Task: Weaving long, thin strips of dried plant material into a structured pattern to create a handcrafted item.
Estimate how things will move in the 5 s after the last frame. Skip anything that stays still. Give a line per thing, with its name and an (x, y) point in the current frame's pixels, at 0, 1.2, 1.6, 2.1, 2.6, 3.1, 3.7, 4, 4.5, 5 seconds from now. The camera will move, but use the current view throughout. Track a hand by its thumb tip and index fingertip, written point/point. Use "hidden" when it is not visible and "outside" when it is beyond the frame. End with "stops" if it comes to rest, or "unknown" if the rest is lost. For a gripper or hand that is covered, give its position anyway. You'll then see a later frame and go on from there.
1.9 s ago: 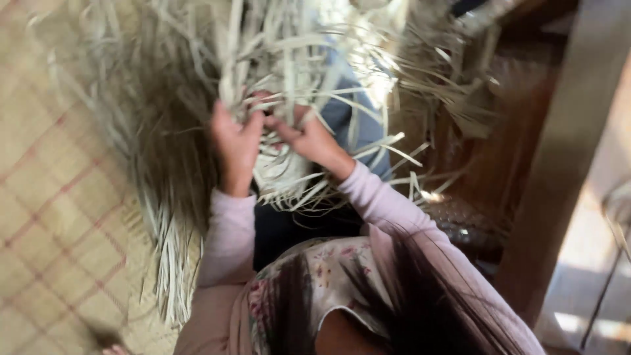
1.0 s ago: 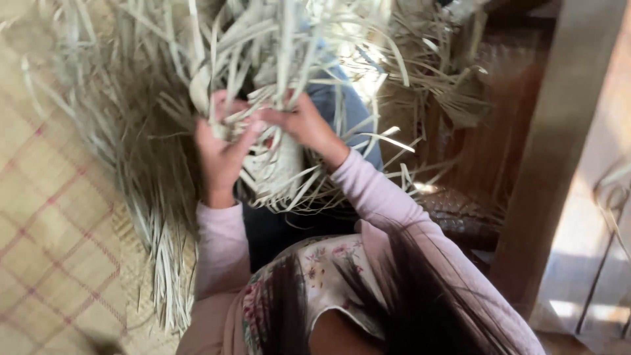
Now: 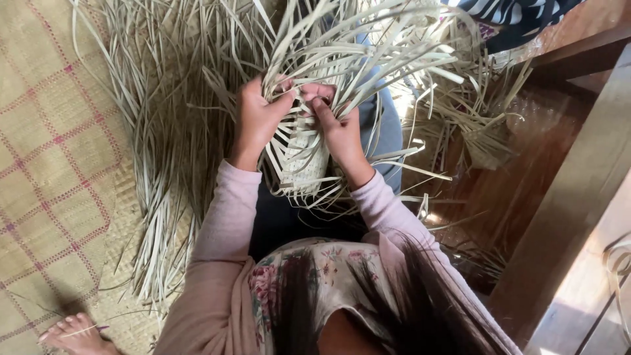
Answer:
partly woven straw basket: (306, 141) (308, 140) (306, 140) (306, 141) (306, 140) (316, 138) (307, 132) (287, 141) (282, 146) (292, 141)
left hand: (296, 95)/(293, 84) (291, 87)/(288, 78) (290, 74)/(287, 69) (288, 81)/(285, 69) (317, 92)/(322, 68) (291, 65)/(297, 68) (176, 81)/(173, 80) (66, 119)/(18, 149) (263, 106)/(258, 89) (278, 103)/(294, 92)
right hand: (313, 98)/(306, 88) (307, 94)/(315, 85) (324, 86)/(318, 91) (326, 83)/(325, 83) (325, 94)/(324, 84) (330, 73)/(326, 67) (354, 130)/(343, 139) (320, 137)/(313, 145) (323, 138)/(314, 145) (326, 151)/(321, 152)

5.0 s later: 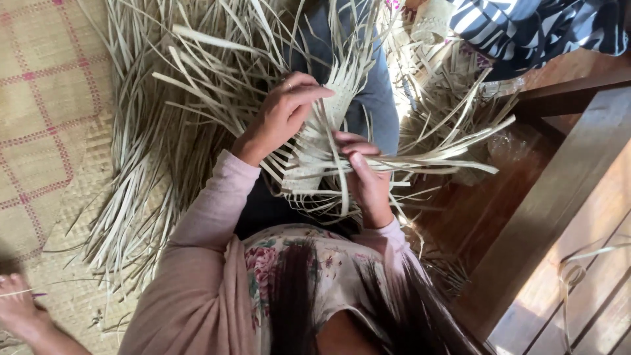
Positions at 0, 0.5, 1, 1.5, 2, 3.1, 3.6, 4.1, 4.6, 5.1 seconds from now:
partly woven straw basket: (318, 138) (340, 145) (356, 159) (353, 158) (346, 148) (365, 126) (469, 46) (334, 87) (325, 119) (347, 89)
left hand: (309, 99)/(329, 91) (322, 112)/(333, 104) (346, 138)/(346, 133) (270, 134)/(293, 153) (340, 106)/(337, 119) (291, 135)/(341, 87) unknown
right hand: (355, 154)/(347, 154) (415, 203)/(418, 225) (359, 144)/(370, 151) (347, 128)/(354, 132) (362, 134)/(361, 116) (342, 219)/(342, 188) (469, 105)/(468, 104) (370, 170)/(372, 145) (337, 195)/(336, 166) (339, 187)/(340, 151)

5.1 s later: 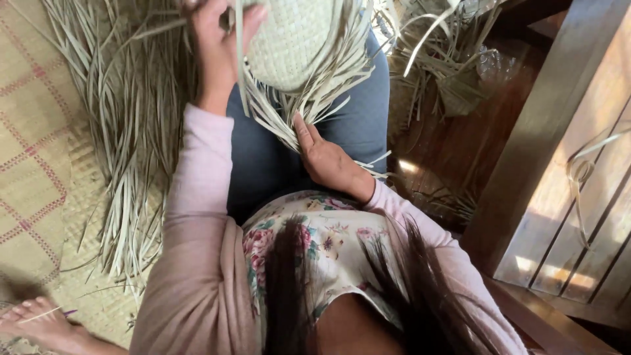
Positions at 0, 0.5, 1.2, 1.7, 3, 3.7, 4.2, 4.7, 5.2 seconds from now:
partly woven straw basket: (291, 39) (316, 6) (311, 69) (293, 91) (297, 69) (293, 78) (287, 83) (286, 91) (283, 95)
right hand: (308, 154)/(301, 114) (355, 112)/(351, 93) (347, 154)/(339, 101) (300, 69)/(282, 59) (274, 105)/(274, 100) (293, 91)/(293, 81) (294, 97)/(292, 100) (287, 93)/(291, 86) (291, 93)/(294, 70)

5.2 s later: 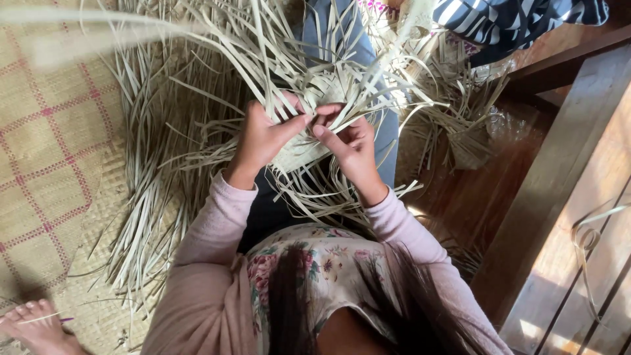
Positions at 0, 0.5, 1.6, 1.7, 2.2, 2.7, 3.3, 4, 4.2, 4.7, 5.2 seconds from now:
left hand: (306, 121)/(306, 115) (314, 115)/(302, 111) (311, 114)/(306, 106) (312, 115)/(305, 105) (302, 108)/(314, 106) (312, 111)/(302, 93) (317, 108)/(313, 97) (331, 108)/(304, 47) (327, 105)/(301, 49) (320, 107)/(320, 88) (321, 97)/(318, 83)
right hand: (315, 130)/(320, 112) (304, 138)/(312, 126) (317, 120)/(325, 110) (320, 121)/(327, 117) (326, 114)/(329, 111) (324, 124)/(336, 122) (332, 104)/(339, 97) (326, 110)/(332, 99) (328, 113)/(334, 103) (338, 105)/(338, 99) (341, 101)/(339, 100)

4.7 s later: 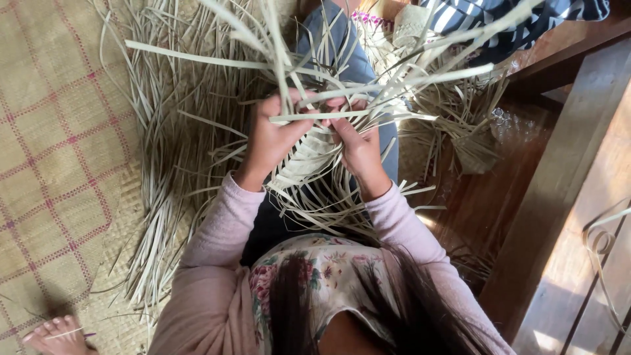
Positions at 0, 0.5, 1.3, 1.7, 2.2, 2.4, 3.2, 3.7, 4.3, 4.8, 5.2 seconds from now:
partly woven straw basket: (312, 146) (315, 147) (315, 145) (306, 140) (314, 147) (312, 151) (327, 155) (326, 145) (329, 151) (324, 158) (322, 147)
left hand: (316, 118)/(315, 100) (317, 109)/(312, 96) (322, 96)/(315, 87) (259, 52)/(269, 61) (310, 97)/(305, 77) (332, 109)/(329, 96) (306, 73)/(312, 89) (214, 50)/(270, 41) (336, 108)/(341, 105) (335, 123)/(335, 114) (288, 75)/(305, 86)
right hand: (334, 115)/(334, 109) (336, 111)/(334, 110) (330, 116)/(340, 103) (349, 114)/(354, 112) (353, 112)/(357, 110) (350, 113)/(355, 113) (350, 116)/(360, 104) (378, 110)/(369, 107) (370, 115)/(367, 108) (349, 134)/(350, 121) (385, 141)/(393, 138)

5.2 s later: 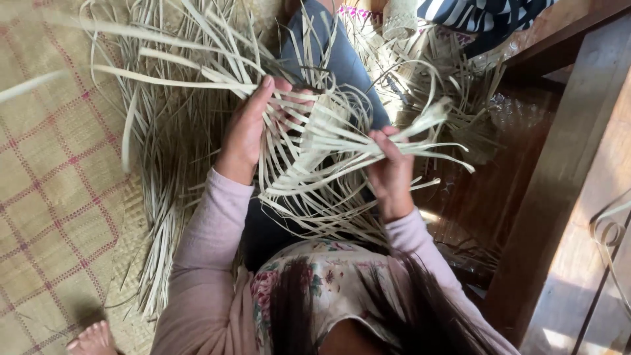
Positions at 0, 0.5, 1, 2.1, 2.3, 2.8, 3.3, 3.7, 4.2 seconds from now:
partly woven straw basket: (312, 148) (322, 157) (302, 159) (293, 168) (301, 168) (288, 183) (287, 180) (297, 180) (306, 181)
left hand: (266, 79)/(287, 88) (297, 99)/(311, 108) (210, 177)/(211, 191) (278, 128)/(254, 110) (292, 152)/(283, 128) (298, 198)/(277, 160) (265, 184)/(273, 160) (284, 186)/(283, 166) (292, 188)/(287, 196)
right hand: (377, 135)/(386, 131) (418, 143)/(419, 129) (300, 162)/(303, 157) (296, 193)/(308, 144) (295, 201)/(288, 179) (340, 231)/(330, 199) (294, 216)/(290, 200) (302, 225)/(298, 212) (322, 205)/(332, 186)

